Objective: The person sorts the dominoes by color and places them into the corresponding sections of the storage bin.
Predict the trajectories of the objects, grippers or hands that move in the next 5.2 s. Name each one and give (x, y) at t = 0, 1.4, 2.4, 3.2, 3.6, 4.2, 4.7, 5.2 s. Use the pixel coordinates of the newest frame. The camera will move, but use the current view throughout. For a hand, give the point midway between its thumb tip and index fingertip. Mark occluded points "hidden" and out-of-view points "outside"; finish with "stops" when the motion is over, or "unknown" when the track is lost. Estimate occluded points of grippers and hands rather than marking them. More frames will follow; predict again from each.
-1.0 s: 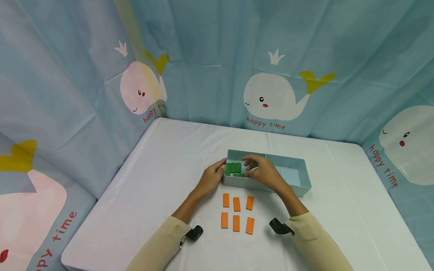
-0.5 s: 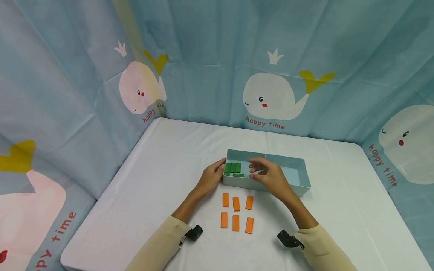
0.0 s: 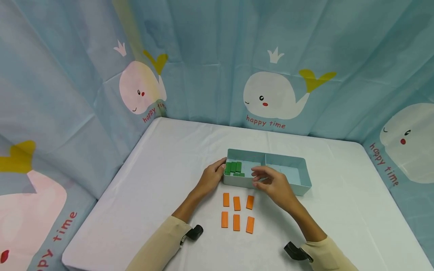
orange domino: (250, 202) (250, 202) (251, 202) (258, 195) (264, 190) (272, 181) (275, 175) (277, 170)
right hand: (248, 178) (246, 201) (246, 202) (254, 195) (260, 190) (269, 181) (273, 175) (275, 170)

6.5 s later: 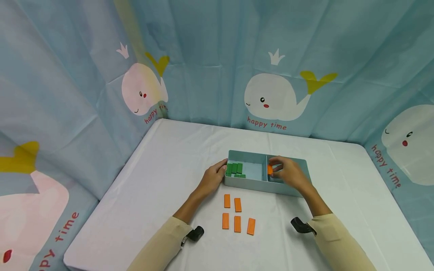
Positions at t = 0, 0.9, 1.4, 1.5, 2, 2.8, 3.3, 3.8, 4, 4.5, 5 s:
right hand: (267, 168) (268, 168) (271, 168) (271, 168) (269, 171) (256, 185) (246, 195) (238, 202) (235, 205) (233, 206) (237, 205)

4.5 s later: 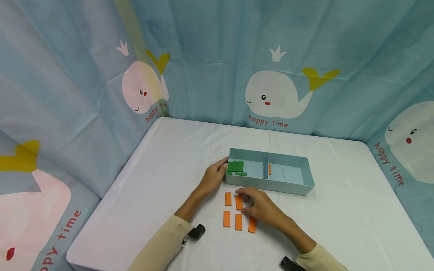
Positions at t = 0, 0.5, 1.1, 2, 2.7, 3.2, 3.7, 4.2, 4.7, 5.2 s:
orange domino: (239, 202) (242, 203) (256, 190) (276, 176) (279, 169) (278, 168) (277, 170) stops
right hand: (234, 204) (238, 203) (253, 192) (274, 176) (278, 169) (277, 167) stops

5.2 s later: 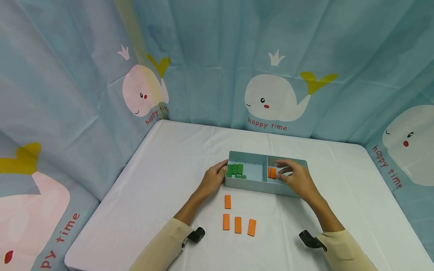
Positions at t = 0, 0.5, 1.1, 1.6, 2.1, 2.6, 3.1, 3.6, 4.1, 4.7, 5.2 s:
orange domino: (228, 202) (228, 202) (228, 202) (228, 202) (228, 202) (228, 202) (228, 201) (234, 202) (243, 198) (266, 187) (281, 177)
right hand: (274, 170) (267, 172) (251, 184) (240, 193) (230, 200) (224, 202) (224, 202) (230, 203) (240, 199) (264, 188) (281, 178)

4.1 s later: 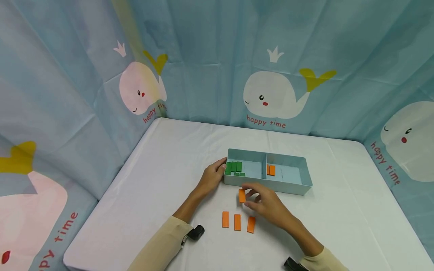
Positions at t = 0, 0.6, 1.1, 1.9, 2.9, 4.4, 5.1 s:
orange domino: (242, 196) (265, 185) (280, 175) (282, 169) (279, 172) stops
right hand: (239, 197) (263, 186) (280, 175) (281, 168) (277, 169) (276, 172) (273, 186)

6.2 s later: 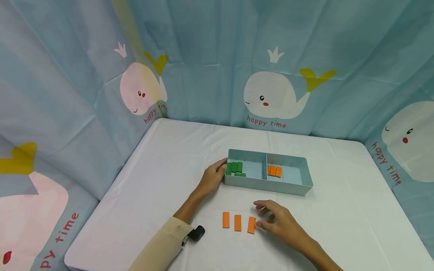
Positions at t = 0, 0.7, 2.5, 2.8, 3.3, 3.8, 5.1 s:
orange domino: (252, 225) (251, 224) (278, 190) (281, 184) (284, 176) (283, 173) (273, 175)
right hand: (251, 216) (246, 225) (278, 191) (281, 184) (282, 175) (282, 171) (270, 172)

